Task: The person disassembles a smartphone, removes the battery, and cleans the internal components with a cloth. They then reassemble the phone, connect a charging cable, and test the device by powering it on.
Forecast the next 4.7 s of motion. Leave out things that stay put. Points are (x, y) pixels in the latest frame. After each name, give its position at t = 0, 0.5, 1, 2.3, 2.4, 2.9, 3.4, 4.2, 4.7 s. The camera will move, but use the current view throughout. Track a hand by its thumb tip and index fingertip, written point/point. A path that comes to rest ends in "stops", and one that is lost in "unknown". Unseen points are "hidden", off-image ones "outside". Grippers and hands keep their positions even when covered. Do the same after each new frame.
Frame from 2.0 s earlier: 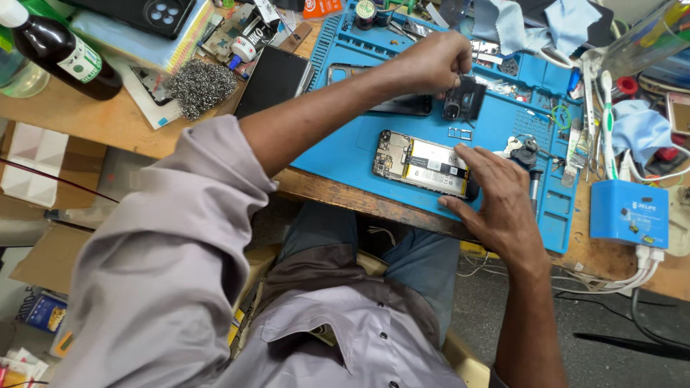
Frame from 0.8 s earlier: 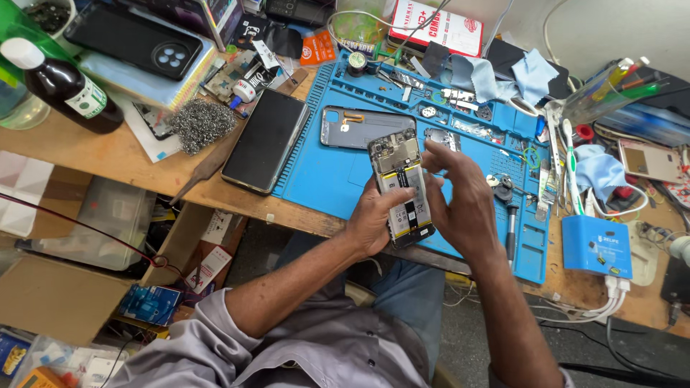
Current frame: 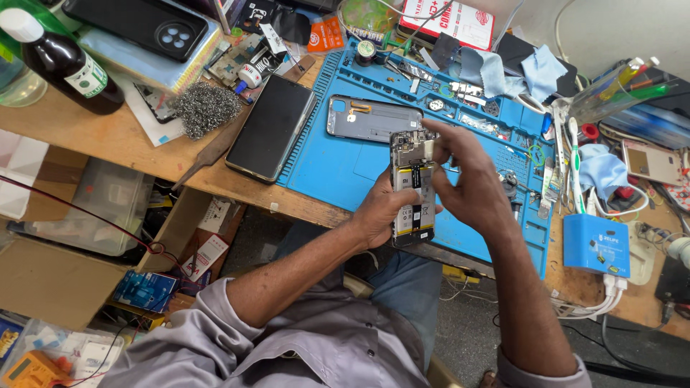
opened smartphone with exposed battery: (413, 189) (414, 203) (405, 221) (405, 220) (405, 221) (396, 227) (376, 215) (361, 217) (386, 218)
left hand: (416, 200)/(424, 167) (420, 214)/(427, 170) (413, 235)/(424, 189) (414, 228)/(425, 189) (412, 232)/(423, 191) (402, 242)/(413, 194) (386, 215)/(391, 173) (354, 246)/(376, 187) (380, 242)/(395, 188)
right hand: (436, 172)/(426, 121) (424, 184)/(421, 148) (422, 201)/(411, 165) (438, 210)/(436, 176) (429, 213)/(425, 185) (424, 222)/(436, 194) (475, 273)/(503, 252) (470, 263)/(479, 249) (531, 237)/(540, 224)

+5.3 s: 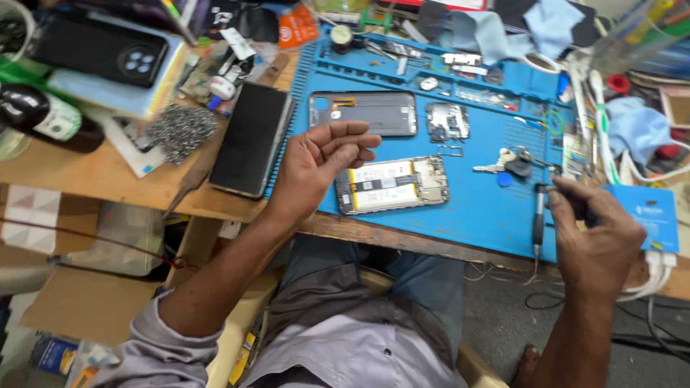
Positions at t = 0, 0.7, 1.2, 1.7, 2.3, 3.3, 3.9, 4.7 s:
opened smartphone with exposed battery: (391, 184) (383, 194) (391, 209) (367, 215) (360, 207) (360, 186) (362, 184) (356, 188)
left hand: (363, 156)/(369, 130) (365, 225)/(371, 155) (363, 221)/(400, 195) (351, 239)/(373, 197) (335, 211)/(354, 192) (338, 190)/(361, 176) (339, 155)/(353, 141) (330, 175)/(330, 125)
right hand: (553, 194)/(562, 182) (428, 207)/(449, 162) (418, 220)/(438, 187) (397, 222)/(413, 192) (385, 218)/(401, 189) (390, 198)/(405, 168) (394, 194)/(409, 164) (386, 199)/(402, 170)

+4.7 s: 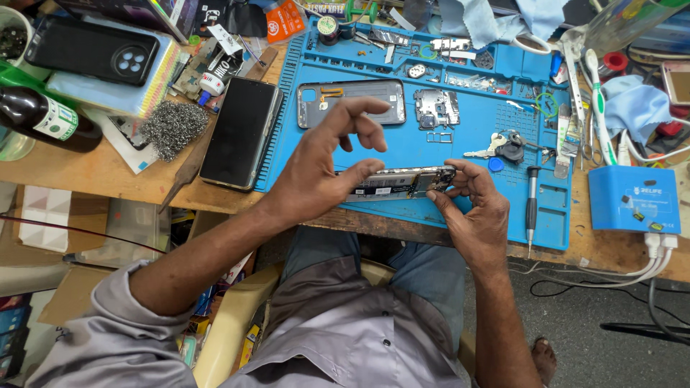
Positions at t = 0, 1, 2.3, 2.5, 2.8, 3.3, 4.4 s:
opened smartphone with exposed battery: (397, 183) (406, 186) (421, 200) (420, 206) (439, 205) (452, 209) (467, 217)
light blue cleaning cloth: (472, 19) (472, 19) (549, 82) (559, 90) (489, 219) (480, 225) (498, 244)
left hand: (381, 170)/(383, 116) (350, 132)/(361, 127) outside (522, 78)/(512, 74) (434, 202)/(449, 190) (442, 207)/(444, 196) (426, 232)/(455, 219)
right hand: (429, 193)/(447, 163) (442, 198)/(464, 168) (463, 209)/(482, 182) (463, 214)/(483, 187) (460, 214)/(482, 187) (456, 220)/(478, 195) (459, 229)/(479, 207)

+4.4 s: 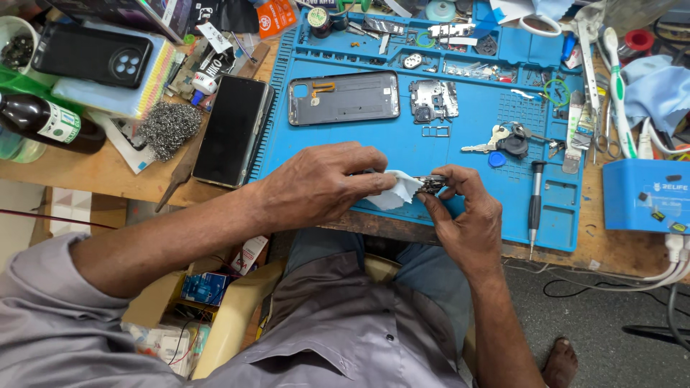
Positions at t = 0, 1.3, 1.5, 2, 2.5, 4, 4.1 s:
opened smartphone with exposed battery: (425, 184) (433, 186) (431, 184) (433, 188) (387, 195) (392, 176) (382, 192)
light blue cleaning cloth: (395, 189) (398, 192) (398, 190) (406, 190) (369, 164) (298, 162) (298, 162)
left hand: (367, 195)/(393, 179) (375, 188)/(390, 173) (375, 197)/(398, 181) (384, 203)/(397, 183) (345, 154)/(346, 142) (381, 183)/(391, 152) (370, 186)/(384, 156)
right hand: (417, 197)/(436, 173) (424, 197)/(443, 173) (424, 198)/(444, 173) (425, 200)/(445, 177) (427, 204)/(447, 183) (542, 219)/(556, 193) (555, 234)/(575, 210)

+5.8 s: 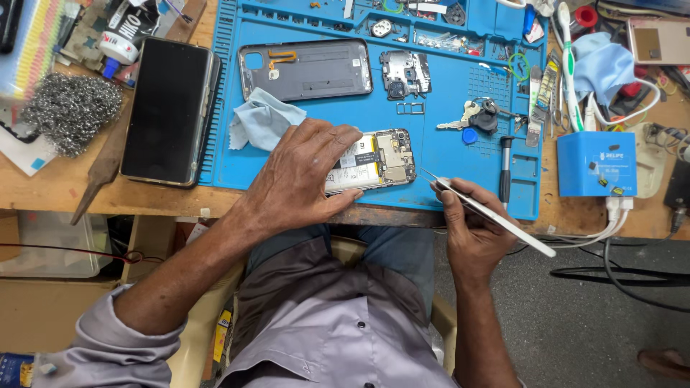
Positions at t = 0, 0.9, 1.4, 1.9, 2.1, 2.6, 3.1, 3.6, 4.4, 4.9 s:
metal tweezers: (491, 213) (451, 249) (494, 244) (492, 236) (489, 234) (487, 236) (459, 237) (461, 237) (448, 231) (400, 251)
left hand: (356, 195)/(356, 132) (359, 205)/(355, 144) (355, 207)/(356, 144) (360, 207)/(363, 150) (364, 211)/(383, 160) (359, 207)/(362, 167) (354, 205)/(377, 162) (352, 205)/(376, 177) (351, 208)/(371, 187) (351, 209)/(370, 185)
right hand: (449, 194)/(457, 182) (420, 217)/(432, 210) (456, 215)/(469, 206) (458, 211)/(470, 202) (457, 210)/(468, 201) (450, 211)/(461, 201) (422, 212)/(433, 200) (423, 213)/(434, 201) (408, 209)/(416, 198) (382, 224)/(389, 219)

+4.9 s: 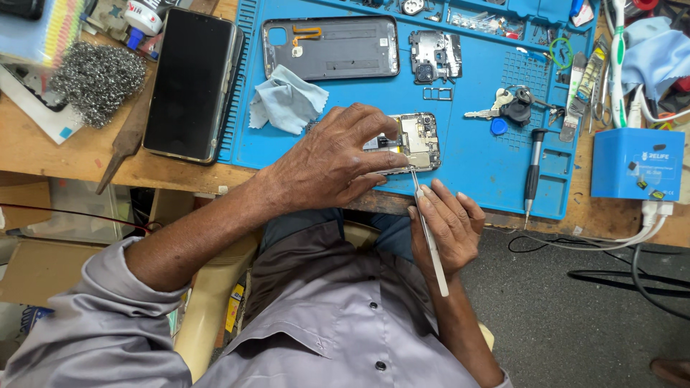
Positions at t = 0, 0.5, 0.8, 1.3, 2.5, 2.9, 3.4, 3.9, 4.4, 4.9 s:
opened smartphone with exposed battery: (389, 144) (389, 144) (389, 144) (396, 149) (403, 153) (401, 154) (393, 152) (395, 154) (397, 193) (397, 193)
metal tweezers: (429, 232) (433, 229) (432, 233) (478, 237) (436, 234) (430, 233) (445, 242) (492, 236) (496, 250) (496, 263)
left hand: (382, 186)/(404, 162) (382, 187)/(405, 163) (385, 187)/(408, 163) (390, 177)/(410, 110) (397, 179)/(403, 104) (402, 179)/(398, 110) (398, 180)/(386, 103) (402, 179)/(395, 107) (416, 200)/(427, 128) (413, 204)/(427, 140)
right hand: (411, 203)/(420, 198) (414, 202)/(419, 191) (417, 209)/(426, 197) (446, 206)/(456, 190) (419, 199)/(427, 184) (414, 201)/(423, 183) (428, 206)/(442, 193) (462, 205)/(474, 186) (479, 218)/(481, 202) (478, 230)/(483, 212)

